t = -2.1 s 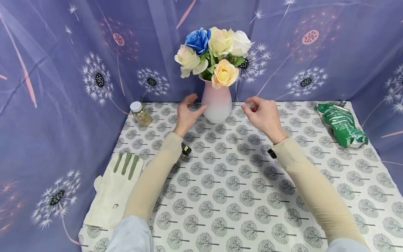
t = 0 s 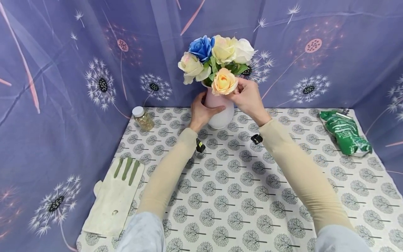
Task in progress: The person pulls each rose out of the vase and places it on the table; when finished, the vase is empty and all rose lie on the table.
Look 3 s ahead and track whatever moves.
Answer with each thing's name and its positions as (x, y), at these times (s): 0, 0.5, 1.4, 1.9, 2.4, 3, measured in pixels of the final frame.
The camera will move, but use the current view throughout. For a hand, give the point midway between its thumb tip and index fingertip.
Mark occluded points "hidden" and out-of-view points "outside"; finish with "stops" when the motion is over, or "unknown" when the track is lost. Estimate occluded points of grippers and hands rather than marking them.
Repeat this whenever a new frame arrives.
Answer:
peach rose: (224, 82) (223, 80) (228, 68) (228, 58) (228, 47) (234, 31)
right hand: (227, 92) (223, 89) (227, 80) (228, 73) (229, 63) (231, 45)

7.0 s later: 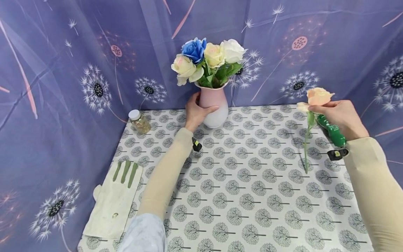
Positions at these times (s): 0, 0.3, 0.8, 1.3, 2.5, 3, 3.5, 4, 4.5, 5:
peach rose: (314, 109) (304, 110) (296, 117) (294, 121) (293, 120) (289, 116) stops
right hand: (312, 108) (304, 111) (301, 120) (302, 123) (303, 120) (302, 112) (289, 104) (275, 94) (245, 81) (227, 72)

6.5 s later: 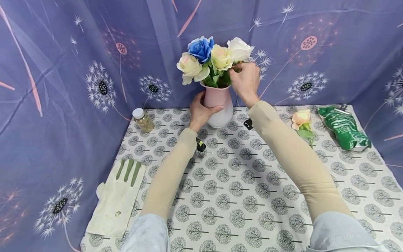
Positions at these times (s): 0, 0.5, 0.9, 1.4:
white rose: (239, 51) (241, 48) (243, 42) hidden
right hand: (232, 68) (235, 65) (236, 59) unknown

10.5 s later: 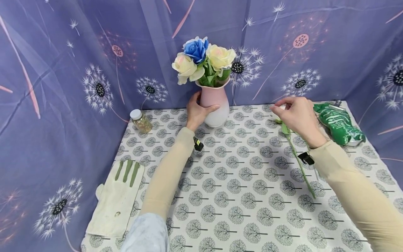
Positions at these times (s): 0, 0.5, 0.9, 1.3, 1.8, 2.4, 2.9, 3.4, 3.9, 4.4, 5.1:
right hand: (274, 107) (253, 100) (237, 93) (226, 84) (217, 81) (218, 82) (215, 81) (213, 80) (214, 77) stops

